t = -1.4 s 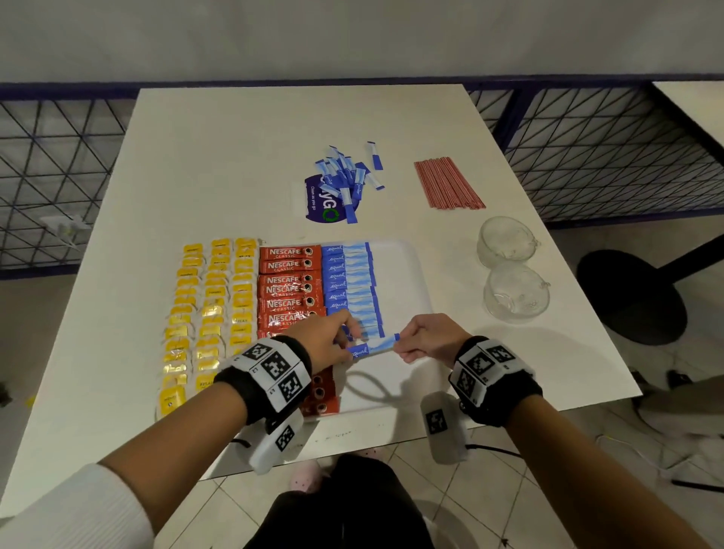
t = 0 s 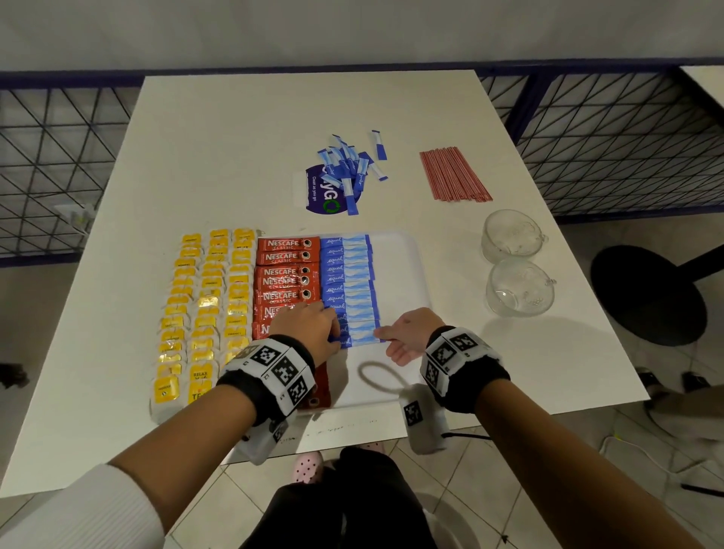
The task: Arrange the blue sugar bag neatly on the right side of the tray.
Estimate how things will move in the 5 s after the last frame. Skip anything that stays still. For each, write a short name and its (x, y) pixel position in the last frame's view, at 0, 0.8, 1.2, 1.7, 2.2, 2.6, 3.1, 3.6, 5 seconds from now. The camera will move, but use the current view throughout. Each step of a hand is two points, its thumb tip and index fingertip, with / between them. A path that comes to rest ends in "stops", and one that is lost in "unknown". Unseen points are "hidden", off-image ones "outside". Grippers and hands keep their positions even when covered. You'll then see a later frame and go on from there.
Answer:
bunch of blue sugar sachets: (350, 196) (350, 196) (350, 196) (350, 183) (323, 188) (292, 164) (284, 167) (291, 162) (304, 248)
blue sugar sachet: hidden hidden hidden hidden hidden hidden (360, 155) (360, 162) (356, 249)
left hand: (347, 335)/(340, 325) (301, 192)/(301, 191) (292, 179)/(287, 173) (309, 179)/(306, 185) (325, 154)/(331, 168) (293, 180)/(305, 171) (301, 180)/(300, 176) (323, 162)/(315, 171) (333, 267)/(314, 276)
right hand: (372, 332)/(387, 342) (355, 201)/(384, 186) (334, 185)/(378, 169) (344, 180)/(358, 193) (313, 180)/(318, 187) (365, 158)/(370, 160) (356, 175)/(365, 182) (346, 169)/(358, 176) (355, 227)/(352, 234)

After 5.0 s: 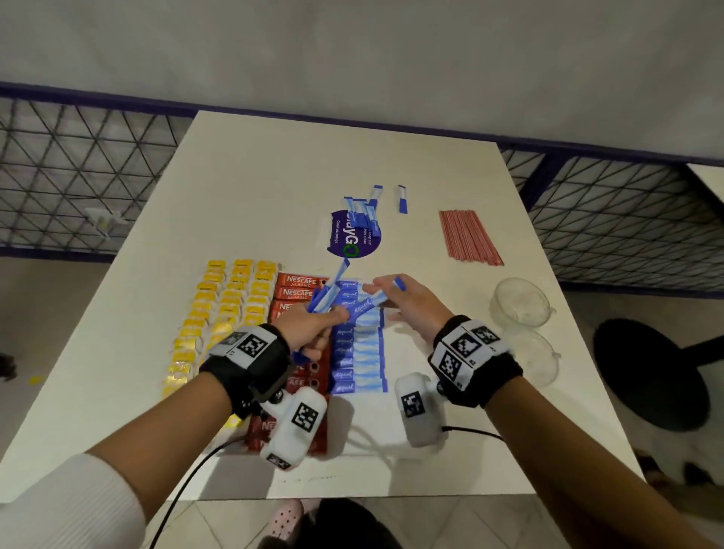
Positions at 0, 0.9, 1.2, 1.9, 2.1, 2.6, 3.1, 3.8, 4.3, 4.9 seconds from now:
bunch of blue sugar sachets: (326, 294) (313, 368) (314, 366) (316, 369) (321, 373) (305, 362) (313, 374) (342, 393) (342, 388) (330, 377)
blue sugar sachet: (373, 300) (358, 408) stops
blue sugar sachet: hidden hidden hidden hidden hidden (353, 365) (359, 397) (361, 419) (360, 418) (358, 429)
left hand: (348, 313)/(330, 321) (330, 376)/(312, 393) (327, 375)/(316, 388) (332, 379)/(317, 394) (343, 378)/(335, 400) (333, 381)/(316, 382) (333, 387)/(316, 393) (345, 411)/(336, 387) (348, 406)/(339, 379) (363, 398)/(340, 401)
right hand: (375, 279)/(371, 283) (379, 414)/(387, 415) (379, 406)/(385, 411) (379, 399)/(390, 404) (375, 367)/(384, 349) (371, 363)/(369, 361) (385, 394)/(387, 396) (380, 417)/(389, 426) (380, 412)/(391, 423) (340, 371)/(348, 369)

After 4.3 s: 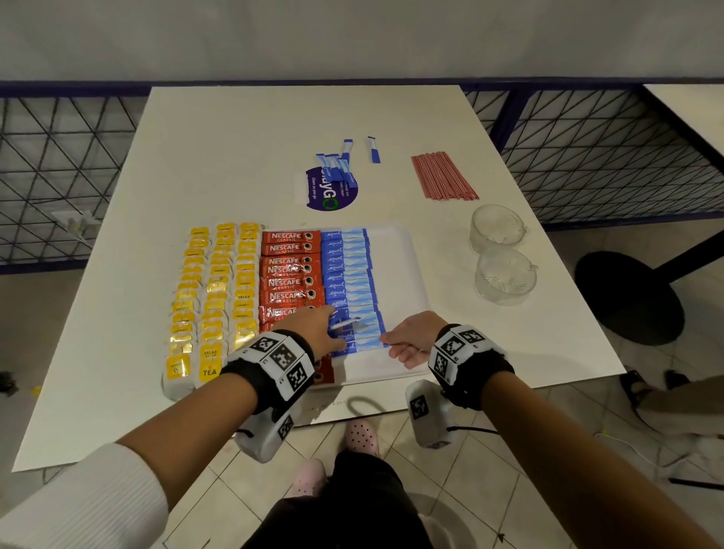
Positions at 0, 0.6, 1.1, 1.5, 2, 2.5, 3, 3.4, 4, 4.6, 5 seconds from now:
bunch of blue sugar sachets: (340, 324) (326, 306) (298, 321) (304, 327) (334, 345) (343, 343) (352, 334) (356, 341) (302, 328) (301, 328) (326, 301)
blue sugar sachet: hidden (342, 299) (346, 326) (364, 348) (364, 359) stops
left hand: (348, 338)/(336, 318) (360, 321)/(339, 326) (328, 322)/(299, 338) (324, 334)/(316, 332) (344, 352)/(333, 343) (349, 354)/(336, 341) (378, 347)/(362, 343) (391, 352)/(381, 345) (332, 311)/(317, 346) (331, 340)/(333, 335) (356, 306)/(353, 305)
right hand: (379, 340)/(390, 346) (335, 299)/(342, 298) (358, 320)/(360, 321) (391, 346)/(391, 345) (381, 356)/(391, 362) (378, 353)/(390, 359) (366, 328)/(375, 319) (360, 330)/(369, 325) (376, 312)/(386, 311) (377, 326)/(374, 311) (363, 347)/(371, 340)

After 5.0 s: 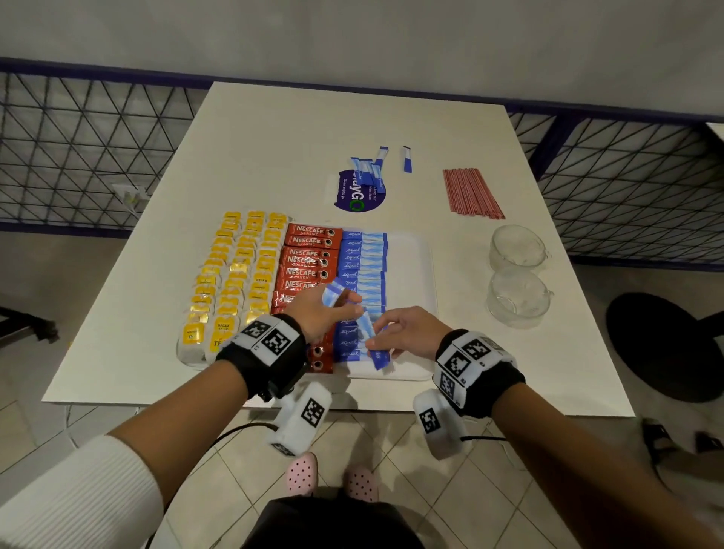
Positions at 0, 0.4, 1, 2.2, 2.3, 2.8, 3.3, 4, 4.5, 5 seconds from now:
bunch of blue sugar sachets: (334, 293) (345, 314) (346, 345) (347, 311) (337, 310) (296, 273) (313, 244) (324, 226) (334, 228) (362, 227)
blue sugar sachet: (371, 337) (385, 316) (371, 367) (362, 370) stops
blue sugar sachet: hidden hidden hidden (354, 306) (349, 299) (338, 287) (371, 249) (365, 236) stops
left hand: (362, 302)/(359, 301) (371, 328)/(360, 330) (355, 356)/(351, 329) (371, 327)/(363, 332) (354, 320)/(347, 325) (318, 282)/(315, 292) (323, 243)/(325, 260) (334, 226)/(337, 238) (338, 229)/(347, 238) (359, 237)/(356, 239)
right hand: (363, 342)/(371, 336) (373, 322)/(378, 325) (395, 363)/(391, 360) (348, 308)/(356, 301) (353, 302)/(357, 297) (352, 286)/(355, 282) (390, 249)/(390, 252) (379, 238)/(386, 238) (384, 220)/(390, 227) (376, 225)/(380, 226)

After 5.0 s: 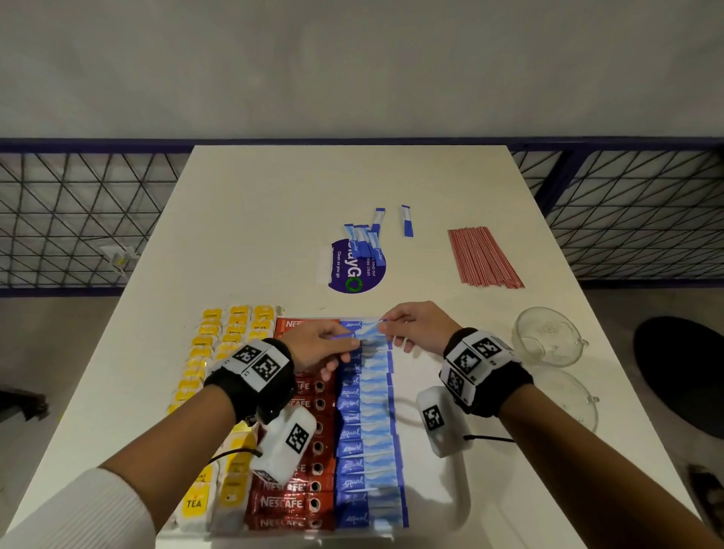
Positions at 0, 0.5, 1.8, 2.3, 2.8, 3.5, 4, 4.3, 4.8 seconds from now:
bunch of blue sugar sachets: (363, 242) (363, 242) (363, 242) (363, 242) (363, 236) (373, 233) (364, 239) (355, 255) (347, 273)
blue sugar sachet: (407, 221) (407, 221) (407, 221) (407, 221) (392, 229) (392, 233) (393, 237) (389, 256) (373, 307)
blue sugar sachet: (378, 221) (378, 221) (378, 221) (378, 221) (378, 221) (391, 229) (397, 240) (396, 260) (370, 310)
left hand: (357, 343)/(354, 348) (339, 331)/(340, 329) (345, 308)/(341, 305) (342, 243)/(327, 254) (380, 244)/(338, 237) (371, 244)/(364, 249) (364, 247)/(358, 249) (353, 270)/(357, 269) (365, 273)/(357, 295)
right hand: (377, 326)/(381, 329) (387, 336)/(388, 337) (397, 316)/(409, 321) (376, 259)/(411, 228) (381, 212)/(403, 213) (385, 234)/(398, 235) (383, 236)/(385, 241) (374, 254)/(381, 262) (351, 293)/(352, 306)

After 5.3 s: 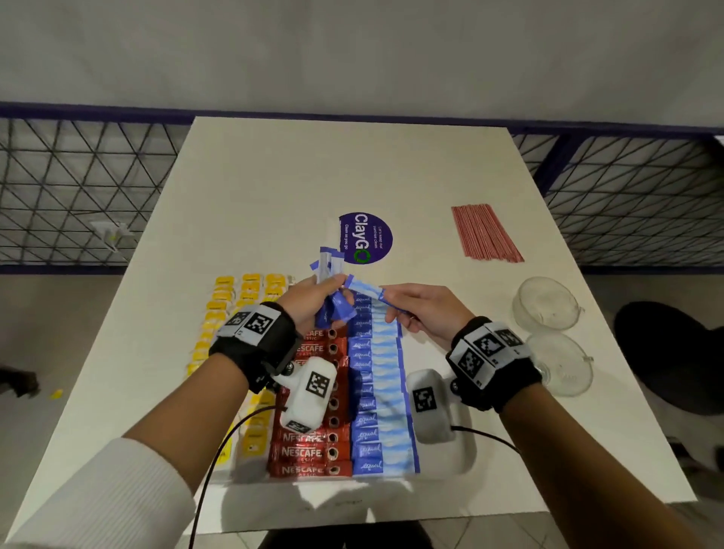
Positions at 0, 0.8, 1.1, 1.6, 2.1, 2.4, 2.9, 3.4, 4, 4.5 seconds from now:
bunch of blue sugar sachets: (330, 283) (344, 284) (347, 290) (347, 289) (352, 295) (353, 291) (376, 287) (351, 284) (327, 273) (329, 294)
blue sugar sachet: (377, 294) (393, 291) (377, 308) (377, 326) (376, 325) (377, 320) hidden hidden hidden hidden
blue sugar sachet: hidden hidden hidden hidden hidden hidden (383, 280) (382, 297) (367, 312) (377, 331)
left hand: (341, 273)/(346, 288) (369, 301)/(350, 307) (361, 306)/(351, 312) (356, 305)/(339, 303) (357, 310)/(347, 307) (362, 304)/(349, 305) (403, 297)/(393, 309) (367, 293)/(365, 307) (351, 291)/(346, 293) (343, 303)/(332, 317)
right hand: (385, 292)/(377, 291) (369, 306)/(373, 300) (390, 300)/(395, 305) (397, 319)/(398, 318) (396, 320)/(401, 320) (394, 319)/(402, 322) (382, 282)/(385, 283) (399, 281)/(408, 289) (377, 326)/(380, 314) (396, 332)/(399, 329)

